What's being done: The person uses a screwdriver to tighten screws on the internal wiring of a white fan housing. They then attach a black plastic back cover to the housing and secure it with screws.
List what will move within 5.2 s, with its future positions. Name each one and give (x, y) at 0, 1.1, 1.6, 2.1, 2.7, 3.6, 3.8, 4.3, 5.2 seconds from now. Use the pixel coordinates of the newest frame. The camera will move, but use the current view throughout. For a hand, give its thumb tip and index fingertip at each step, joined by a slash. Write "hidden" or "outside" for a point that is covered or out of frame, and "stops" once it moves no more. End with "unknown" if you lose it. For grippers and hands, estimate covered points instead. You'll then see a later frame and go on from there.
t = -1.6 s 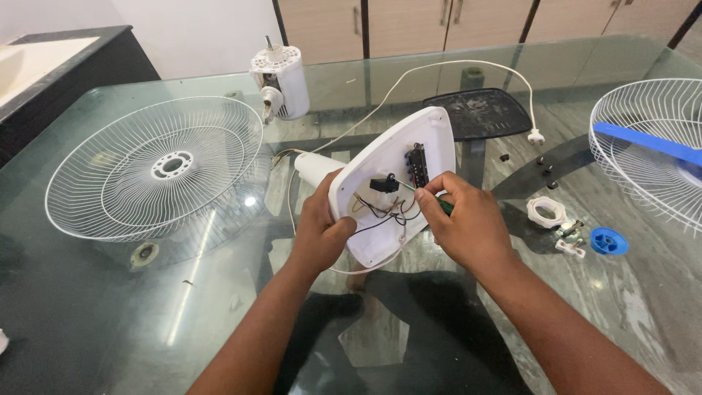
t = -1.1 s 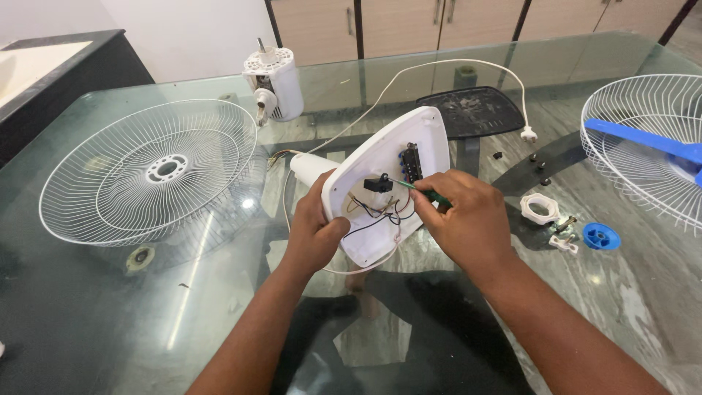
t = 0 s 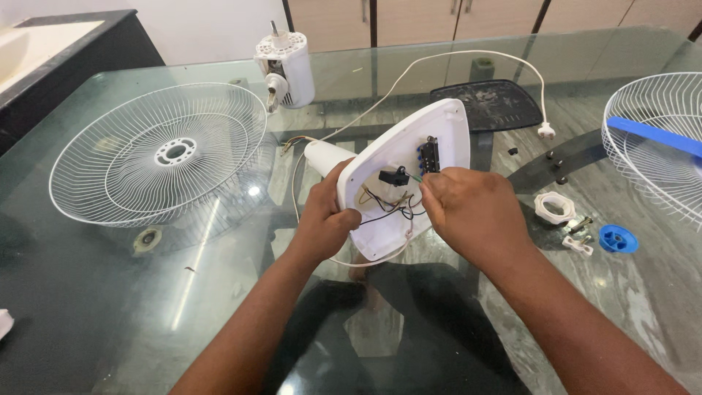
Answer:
white fan base housing: (399, 181) (393, 173) (377, 164) (377, 163) (379, 167) (367, 171) (361, 174) (357, 172) (368, 170)
green-handled screwdriver: (421, 182) (470, 172) (469, 166) (513, 169) (468, 184) (459, 192) (453, 194) (454, 197) (459, 193)
left hand: (352, 220)/(365, 168) (330, 191)/(333, 149) (326, 172)/(300, 131) (319, 168)/(303, 136) (351, 178)/(351, 149) (354, 180)/(346, 157) (359, 179)/(342, 160) (361, 177)/(341, 159) (332, 162)/(327, 150)
right hand: (422, 189)/(426, 185) (467, 162)/(460, 136) (487, 164)/(471, 143) (502, 143)/(492, 139) (445, 171)/(451, 167) (433, 184)/(436, 179) (426, 186)/(430, 180) (423, 188)/(429, 178) (432, 185)/(437, 176)

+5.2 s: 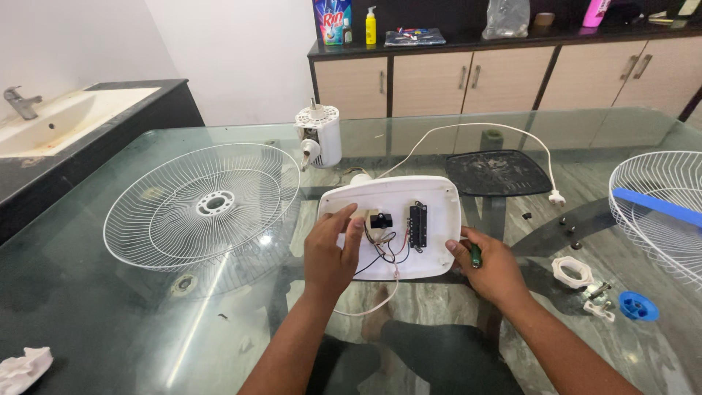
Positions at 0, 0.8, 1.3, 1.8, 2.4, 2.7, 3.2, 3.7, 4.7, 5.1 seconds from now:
white fan base housing: (389, 227) (396, 221) (399, 222) (405, 225) (406, 224) (407, 223) (406, 224) (406, 226) (401, 224) (399, 223)
green-handled screwdriver: (474, 252) (478, 246) (479, 248) (483, 246) stops
left hand: (359, 220)/(355, 208) (430, 272)/(408, 283) (395, 261)/(374, 231) (365, 248)/(363, 238) (328, 250)/(331, 241) (322, 247)/(331, 238) (305, 250)/(327, 244) (328, 248)/(334, 238) (336, 251)/(338, 221) (344, 242)/(338, 215)
right hand: (448, 244)/(452, 235) (455, 235)/(458, 228) (459, 235)/(463, 232) (464, 233)/(467, 228) (465, 229)/(468, 223) (466, 229)/(470, 225) (465, 230)/(468, 221) (466, 231)/(468, 222) (463, 234)/(469, 225) (459, 236)/(469, 224)

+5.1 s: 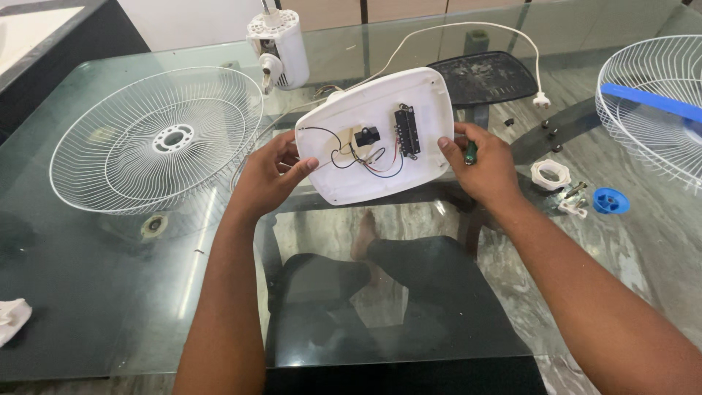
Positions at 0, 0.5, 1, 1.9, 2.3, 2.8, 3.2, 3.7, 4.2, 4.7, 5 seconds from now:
white fan base housing: (375, 137) (380, 137) (378, 138) (379, 136) (370, 142) (374, 140) (377, 137) (376, 136) (378, 132) (377, 135) (357, 141)
green-handled screwdriver: (469, 151) (485, 137) (455, 160) (386, 212) (412, 166) (410, 162) (464, 112) (465, 101) (475, 110) (476, 136) (495, 156)
left hand: (315, 162)/(306, 135) (310, 147)/(296, 124) (319, 139)/(288, 100) (322, 149)/(331, 126) (333, 157)/(329, 126) (331, 152)/(327, 127) (273, 125)/(271, 112) (294, 130)/(280, 114) (300, 130)/(287, 106) (306, 137)/(300, 111) (281, 149)/(273, 104)
right hand: (441, 143)/(452, 129) (443, 126)/(474, 96) (310, 316)/(302, 280) (359, 222)/(382, 216) (383, 181)/(391, 160) (396, 169)/(388, 158) (456, 125)/(453, 112) (457, 119)/(454, 112) (474, 127)/(468, 115) (475, 144)/(477, 133) (500, 115)/(503, 106)

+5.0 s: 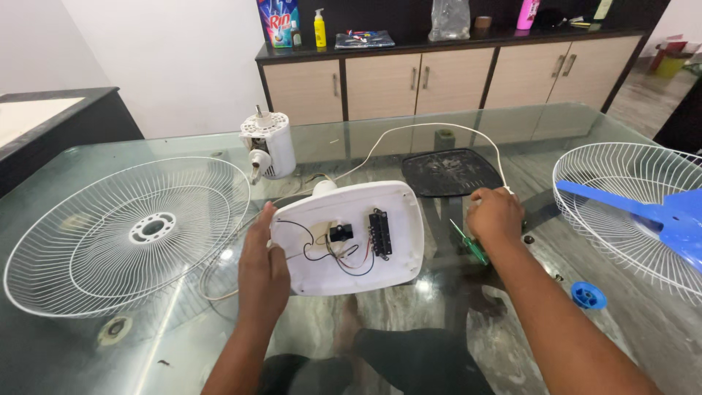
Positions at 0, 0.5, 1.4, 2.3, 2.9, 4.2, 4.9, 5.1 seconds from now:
white fan base housing: (347, 238) (346, 268) (337, 233) (265, 174) (305, 190) (259, 156) (302, 112) (355, 132)
black vented plastic cover: (452, 172) (443, 177) (428, 185) (439, 200) (448, 144) (330, 179) (299, 192) (294, 199)
left hand: (273, 245)/(269, 204) (275, 262)/(263, 232) (256, 226)/(264, 198) (219, 233)/(237, 212) (246, 226)/(277, 216) (260, 228)/(296, 222) (316, 256)/(304, 229) (272, 245)/(286, 230)
right hand: (473, 207)/(474, 199) (440, 196)/(454, 200) (453, 192)/(478, 187) (486, 198)/(489, 196) (469, 133)/(475, 123) (290, 252)/(263, 209) (276, 281)/(239, 247) (271, 284)/(238, 254)

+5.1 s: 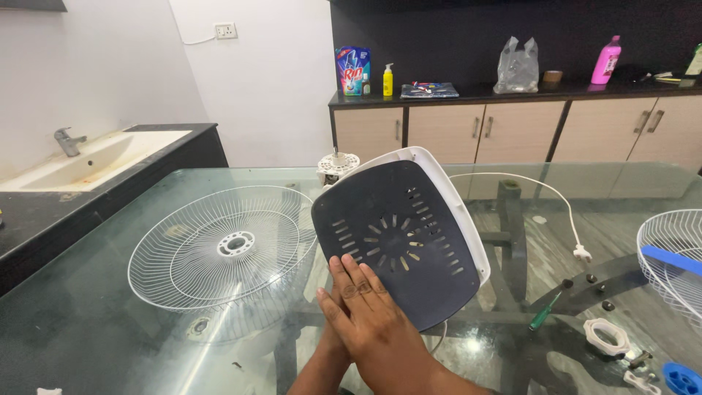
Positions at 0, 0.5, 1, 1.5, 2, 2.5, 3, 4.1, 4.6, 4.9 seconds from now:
white fan base housing: (431, 181) (355, 165) (375, 168) (375, 232) (375, 241) (383, 252) (397, 248) (411, 264) (396, 267) (389, 263)
black vented plastic cover: (395, 244) (382, 237) (382, 247) (381, 247) (380, 249) (386, 256) (401, 246) (413, 272) (397, 276) (389, 272)
left hand: (343, 281)/(355, 267) (321, 263)/(355, 258) (324, 259)/(361, 254) (325, 267)/(318, 237) (328, 266)/(327, 241) (331, 266)/(329, 237) (330, 274)/(349, 250) (365, 279)/(378, 272) (348, 270)/(358, 283) (347, 268)/(359, 275)
right hand: (349, 319)/(323, 286) (352, 300)/(353, 291) (410, 227)/(441, 190) (417, 225)/(439, 197) (417, 227)/(436, 193) (425, 216)/(437, 209) (444, 209)/(452, 212) (450, 201)/(454, 215) (435, 229)/(442, 229) (428, 323)/(441, 265)

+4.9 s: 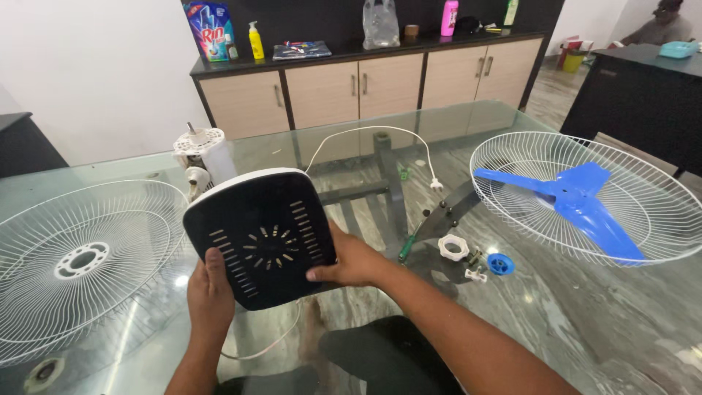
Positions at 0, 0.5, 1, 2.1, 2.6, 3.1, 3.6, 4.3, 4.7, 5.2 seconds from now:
white fan base housing: (260, 233) (259, 214) (265, 201) (256, 214) (234, 201) (221, 202) (227, 199) stops
black vented plastic cover: (261, 241) (262, 220) (265, 203) (256, 215) (234, 201) (221, 202) (227, 199) stops
small black rubber foot: (426, 213) (426, 213) (426, 213) (426, 213) (449, 181) (437, 193) (395, 228) stops
left hand: (211, 250)/(234, 253) (250, 258)/(257, 252) (268, 264)/(284, 263) (254, 261)/(265, 263) (234, 250)/(253, 250) (226, 249)/(246, 243) (230, 246)/(253, 242) stops
right hand: (308, 278)/(313, 221) (328, 238)/(330, 235) (307, 251)/(321, 216) (450, 197)/(445, 192) (449, 185)/(451, 179) (439, 196)/(436, 189) (397, 229)/(394, 223) (439, 207)/(437, 200) (438, 218)/(437, 213) (436, 217)/(435, 211)

